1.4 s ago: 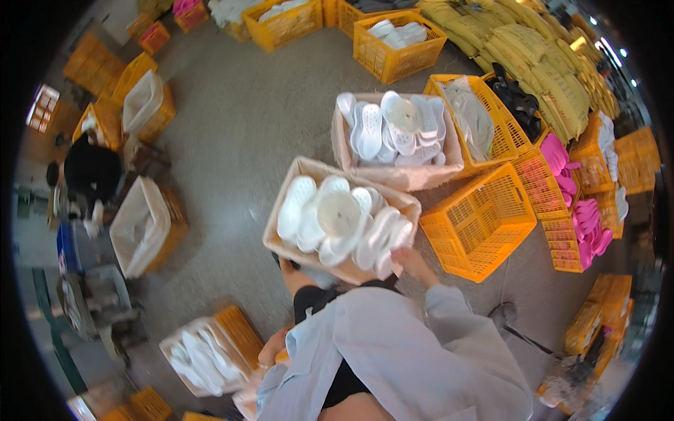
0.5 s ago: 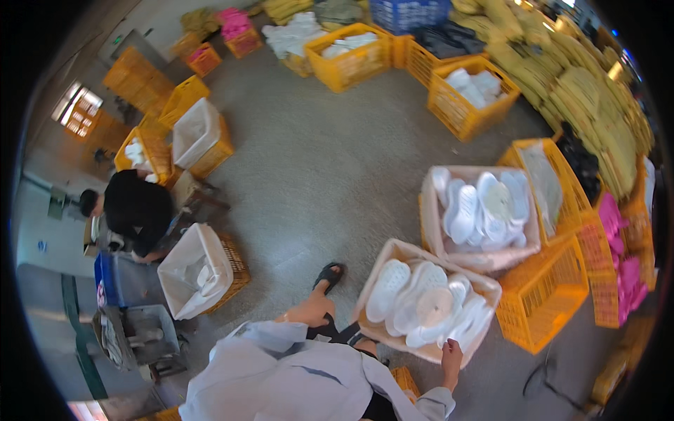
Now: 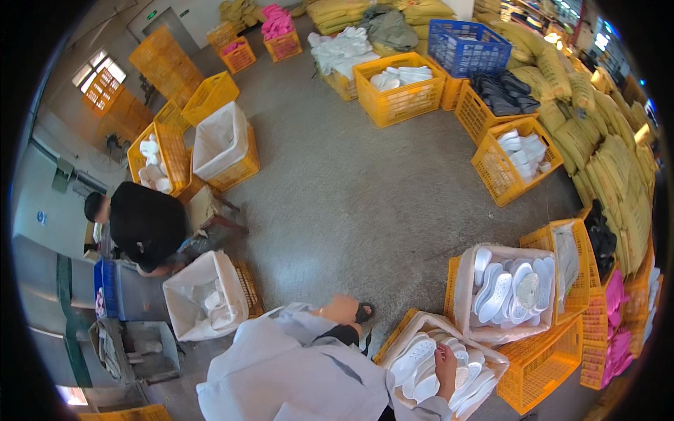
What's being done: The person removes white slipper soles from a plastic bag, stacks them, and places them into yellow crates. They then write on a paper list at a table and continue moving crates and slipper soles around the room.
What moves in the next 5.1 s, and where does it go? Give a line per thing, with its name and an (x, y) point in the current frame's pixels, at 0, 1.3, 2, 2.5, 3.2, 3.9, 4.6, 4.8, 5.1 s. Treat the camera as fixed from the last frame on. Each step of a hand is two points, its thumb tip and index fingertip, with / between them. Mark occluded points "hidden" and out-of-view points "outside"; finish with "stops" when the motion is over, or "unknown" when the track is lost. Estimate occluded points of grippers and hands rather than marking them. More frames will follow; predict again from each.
lined yellow crate of perforated white soles with twine roll: (503, 292) (503, 292) (503, 292) (507, 294) (494, 305) (481, 409) stops
left hand: (357, 318)/(355, 312) (474, 295)/(484, 292) (464, 374)/(461, 371) (401, 343)/(402, 327) (341, 348)/(351, 326) (360, 330)/(374, 310) (432, 351)/(440, 343) (451, 350)/(457, 344) (492, 331)/(495, 326)
right hand: (437, 353)/(440, 347) (444, 355)/(444, 356) (483, 391)/(483, 390) (460, 320)/(461, 314) (441, 325)/(442, 324) outside (340, 390)/(336, 388) (409, 417)/(410, 416) (442, 400)/(441, 400)

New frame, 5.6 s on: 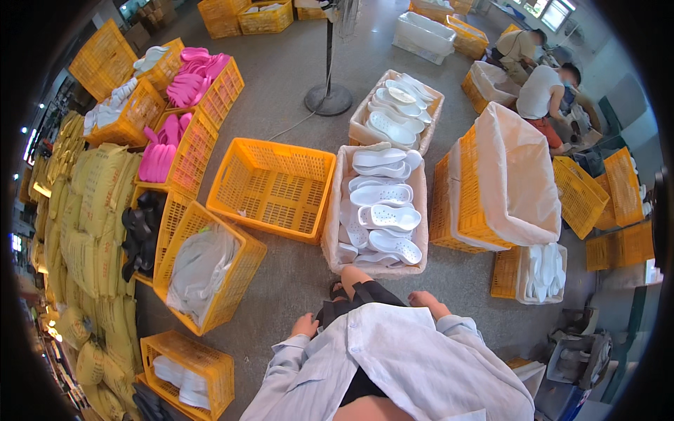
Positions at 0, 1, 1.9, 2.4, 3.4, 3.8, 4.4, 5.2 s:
empty white crate with white liner: (423, 38) (423, 38) (423, 38) (423, 38) (423, 38) (423, 38) (423, 38) (446, 39)
left hand: (317, 321)/(311, 315) (417, 161)/(414, 157) (416, 122)/(411, 119) (433, 99)/(430, 100) (423, 47)/(419, 48) (391, 53)/(388, 53) (364, 56)/(362, 61) (375, 38)/(371, 40)
right hand: (411, 301)/(409, 299) (465, 207)/(465, 204) (495, 164)/(503, 160) (481, 103)/(483, 101) (464, 73)/(465, 73) (439, 37)/(439, 37) (423, 42)/(423, 43) (458, 50)/(460, 51)

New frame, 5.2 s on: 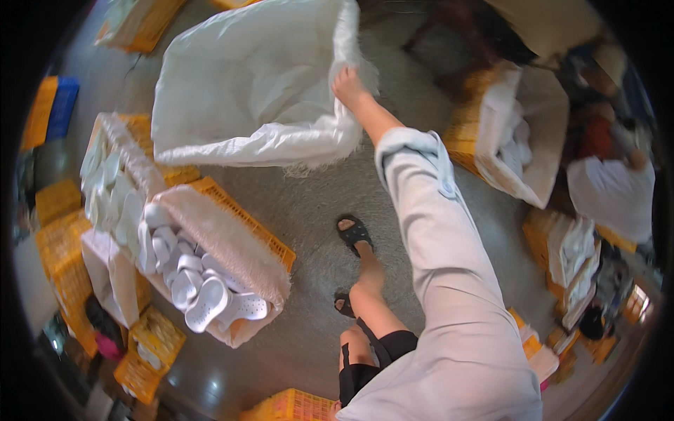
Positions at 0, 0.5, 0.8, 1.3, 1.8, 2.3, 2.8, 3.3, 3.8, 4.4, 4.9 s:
lined yellow crate of white soles: (577, 289) (577, 289) (577, 289) (577, 289) (577, 289) (577, 289) (577, 289) (582, 282) (576, 285) (553, 311) (519, 319)
empty white crate with white liner: (261, 86) (346, 74) stops
stack of empty lined yellow crates: (532, 353) (532, 353) (532, 353) (532, 353) (532, 353) (535, 370) (548, 363) (571, 341) (569, 340) (553, 351) (546, 347)
left hand: (335, 390)/(336, 390) (278, 334)/(279, 335) (280, 307)/(279, 309) (437, 320)/(432, 323) (522, 324)/(517, 321) (552, 326)/(549, 322) (551, 313)/(549, 309) (561, 289)/(563, 285) (551, 296)/(555, 292) (517, 336)/(521, 330) (480, 361)/(481, 354)
right hand: (342, 90)/(341, 80) (416, 319)/(417, 313) (393, 399)/(391, 399) (436, 388)/(434, 384) (507, 365)/(504, 362) (526, 365)/(527, 366) (551, 352)/(550, 353) (557, 354)/(559, 356) (566, 346)/(565, 345) (547, 367)/(552, 365) (533, 376)/(531, 376)

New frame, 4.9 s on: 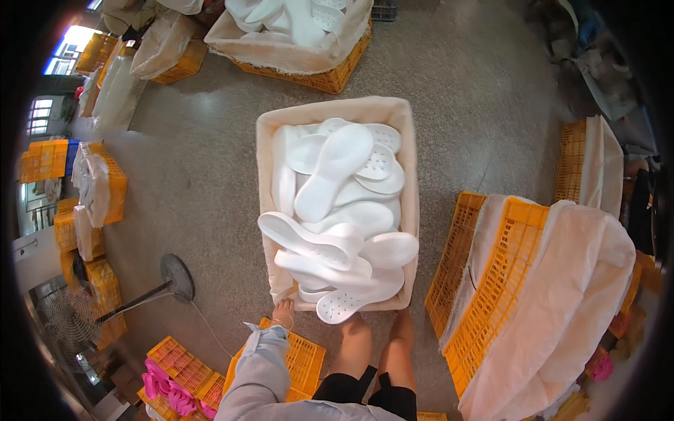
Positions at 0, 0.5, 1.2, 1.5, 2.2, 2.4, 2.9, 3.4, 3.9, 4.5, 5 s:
lined yellow crate of white soles: (339, 205) (311, 214) (309, 214) (214, 147) stops
stack of empty lined yellow crates: (529, 295) (544, 247) (527, 65) stops
left hand: (291, 316)/(290, 298) (332, 322)/(324, 309) (321, 313)/(321, 306) (320, 349)/(319, 347) (300, 240)/(293, 233) (239, 207)/(235, 204) (158, 99)/(161, 101) (194, 157)/(202, 164) (147, 105)/(151, 110) (180, 201)/(186, 199) (123, 217)/(129, 215)
right hand: (502, 395)/(502, 393) (534, 374)/(526, 368) (481, 263)/(470, 240) (488, 311)/(488, 291) (407, 111)/(399, 94) (336, 110)/(334, 99) (271, 23)/(279, 26) (181, 14)/(182, 14) (181, 34)/(185, 36) (107, 150)/(111, 151) (83, 189)/(87, 189)

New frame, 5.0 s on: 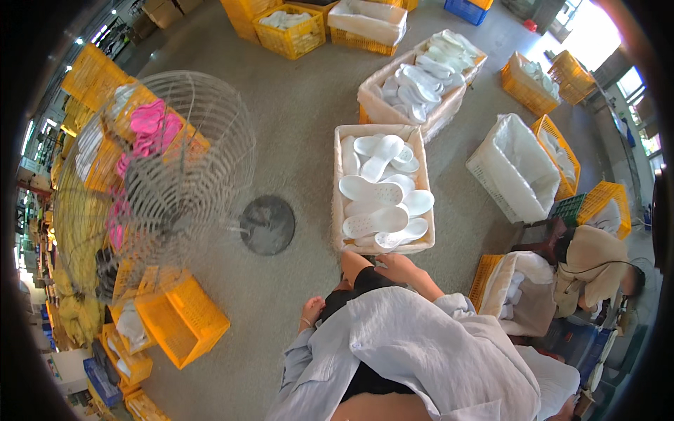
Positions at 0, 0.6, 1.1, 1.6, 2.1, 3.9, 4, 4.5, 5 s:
left hand: (320, 298)/(322, 296) (302, 227)/(301, 227) (307, 149)/(307, 153) (305, 115)/(304, 119) (370, 111)/(371, 115) (426, 112)/(425, 115) (455, 106)/(454, 109) (406, 93)/(405, 95) (470, 65)/(468, 68)
right hand: (377, 270)/(378, 260) (375, 205)/(375, 205) (361, 132)/(363, 135) (361, 129)/(364, 135) (389, 149)/(389, 154) (444, 209)/(445, 218) (466, 224)/(467, 235) (511, 111)/(510, 115) (520, 126)/(520, 131)

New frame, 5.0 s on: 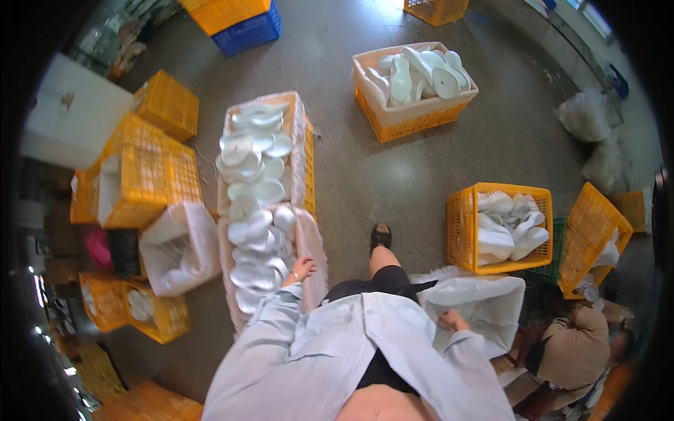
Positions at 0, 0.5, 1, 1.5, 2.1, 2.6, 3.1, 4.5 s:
lined yellow crate of white soles with beige twine roll: (263, 153) (263, 153) (263, 153) (263, 153) (263, 153) (266, 158) (321, 124) hidden
lined yellow crate of perforated white soles with twine roll: (271, 263) (271, 263) (271, 263) (271, 263) (271, 263) (271, 263) (271, 263) (274, 284)
left hand: (311, 262)/(312, 259) (295, 181)/(296, 185) (316, 47)/(317, 49) (290, 148)/(293, 151) (375, 170)/(378, 177) (385, 197)/(386, 199) (413, 227)/(415, 230) (425, 302)/(428, 299)
right hand: (437, 316)/(440, 318) (389, 88)/(389, 88) (408, 132)/(411, 137) (423, 78)/(425, 83) (357, 93)/(355, 95) (309, 113)/(308, 113) (383, 108)/(383, 106) (314, 236)/(314, 235)

